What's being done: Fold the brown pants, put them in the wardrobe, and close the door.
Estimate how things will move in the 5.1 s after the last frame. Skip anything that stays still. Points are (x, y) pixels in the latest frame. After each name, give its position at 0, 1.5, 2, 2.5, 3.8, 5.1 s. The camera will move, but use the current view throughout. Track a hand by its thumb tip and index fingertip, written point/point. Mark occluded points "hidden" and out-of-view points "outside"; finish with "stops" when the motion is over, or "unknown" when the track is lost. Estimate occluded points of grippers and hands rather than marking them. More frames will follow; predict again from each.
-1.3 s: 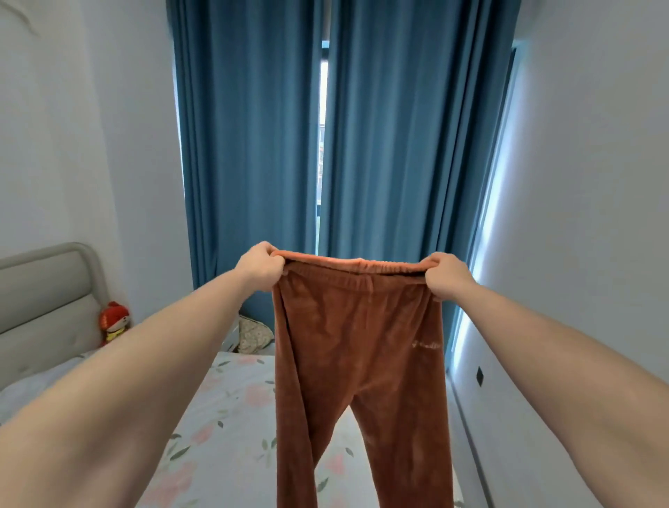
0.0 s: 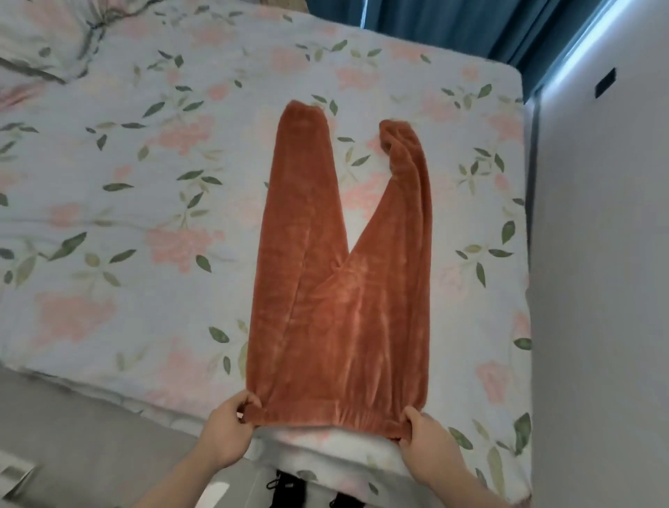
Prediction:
brown fleece pants: (340, 293) (379, 298) (377, 290) (382, 284) (389, 249) (389, 240)
left hand: (249, 419)/(257, 419) (398, 424)/(413, 409) (337, 302)/(346, 293) (338, 234)/(309, 215) (357, 230)/(314, 210) (355, 232)/(313, 211)
right hand: (401, 437)/(399, 426) (440, 396)/(428, 384) (383, 300)/(387, 302) (417, 314)/(419, 315) (392, 192)/(414, 183) (399, 132)/(397, 135)

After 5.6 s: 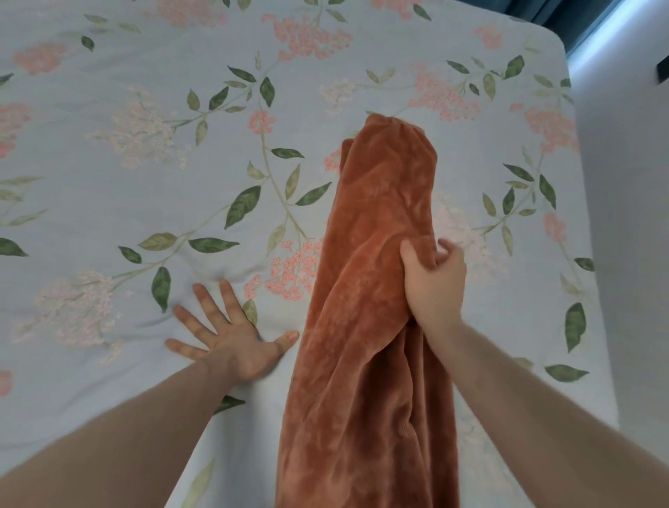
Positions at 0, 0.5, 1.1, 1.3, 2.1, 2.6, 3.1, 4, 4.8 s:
brown fleece pants: (371, 377) (364, 421) (371, 468) (372, 488) outside outside outside outside outside
left hand: (304, 324)/(218, 281) (301, 328)/(220, 280) (280, 459)/(245, 395) outside outside outside outside outside outside
right hand: (406, 239)/(430, 238) (375, 359)/(398, 353) (412, 491)/(425, 495) outside outside outside outside outside outside

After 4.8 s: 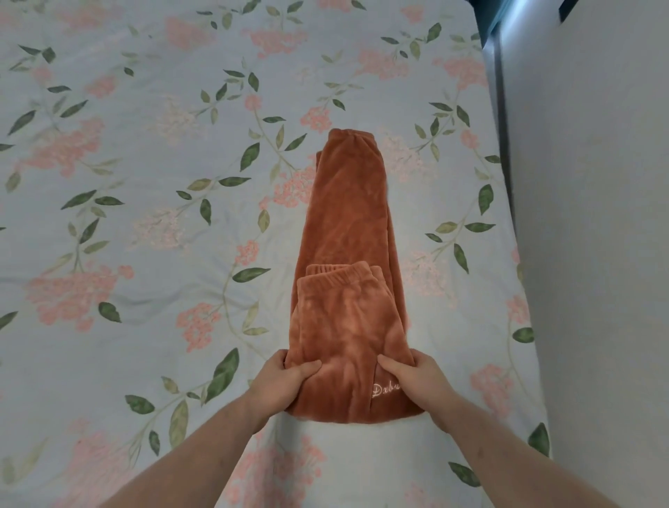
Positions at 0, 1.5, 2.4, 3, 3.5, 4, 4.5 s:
brown fleece pants: (348, 293) (361, 386) (362, 329) (364, 380) (350, 415) outside hidden
left hand: (321, 360)/(306, 357) (316, 326)/(316, 328) (347, 353)/(334, 352) (352, 326)/(302, 287) (323, 382)/(314, 360) outside unknown
right hand: (378, 360)/(385, 361) (436, 337)/(418, 342) (376, 361)/(393, 366) (402, 378)/(430, 377) (392, 397)/(405, 378) outside unknown

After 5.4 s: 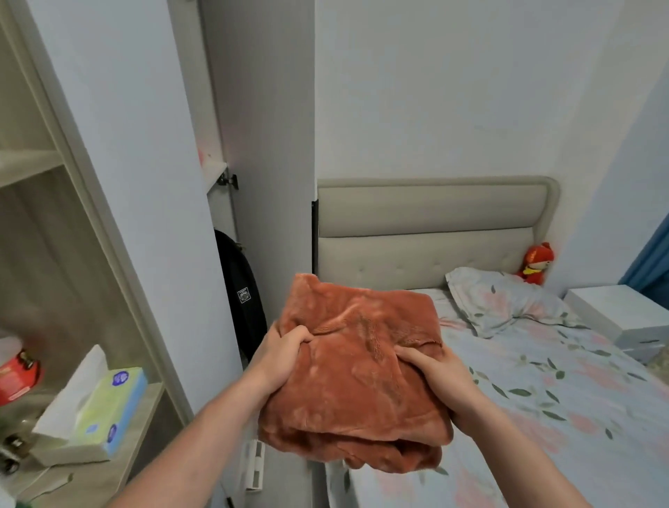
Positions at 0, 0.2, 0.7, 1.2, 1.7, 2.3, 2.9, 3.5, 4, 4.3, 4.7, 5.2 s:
brown fleece pants: (358, 372) (345, 304) (302, 200) (273, 150) (273, 128) (241, 113) (204, 87) (148, 68) (115, 56) (98, 56) (95, 74) (85, 83)
left hand: (313, 334)/(309, 329) (303, 283)/(298, 282) (277, 199)/(274, 205) (257, 159)/(255, 164) (250, 136)/(243, 139) (220, 117)/(192, 112) (190, 84)/(148, 67) (119, 46)/(85, 34) (87, 38)/(47, 27) (75, 42)/(33, 32) (82, 70)/(40, 50) (93, 82)/(72, 80)
right hand: (393, 347)/(399, 339) (374, 291)/(380, 288) (334, 207)/(343, 210) (305, 161)/(316, 164) (292, 137)/(298, 139) (253, 116)/(256, 115) (206, 80)/(206, 79) (151, 50)/(151, 61) (121, 31)/(131, 42) (104, 33)/(119, 33) (117, 67)/(107, 67) (110, 79)/(98, 66)

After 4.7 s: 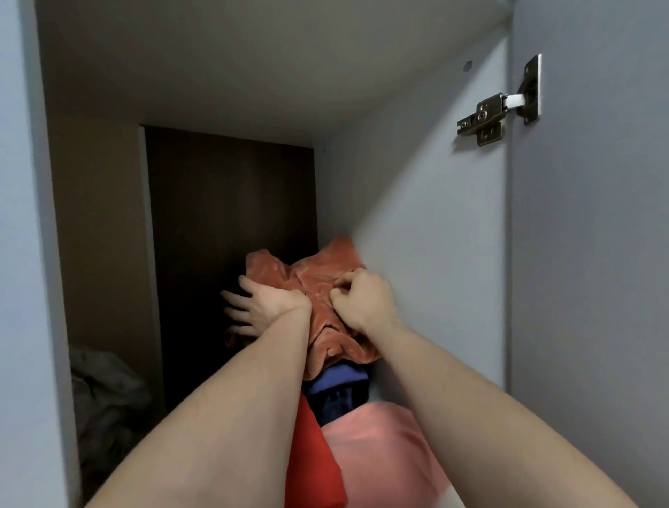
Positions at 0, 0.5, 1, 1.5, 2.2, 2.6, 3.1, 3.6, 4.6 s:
brown fleece pants: (314, 299) (298, 310) (299, 318) (293, 318) (220, 399) (220, 399) (220, 399) hidden hidden
white wardrobe door: (596, 251) (596, 251) (596, 251) (596, 251) (596, 251) (596, 251) outside (583, 470) (502, 396)
left hand: (290, 297)/(246, 278) (296, 313)/(284, 307) (304, 325)/(286, 316) (312, 309)/(307, 284) (421, 424)/(428, 366) outside outside unknown
right hand: (338, 290)/(333, 288) (335, 303)/(336, 282) (334, 311)/(335, 294) (370, 293)/(363, 288) (592, 456)/(568, 393) unknown

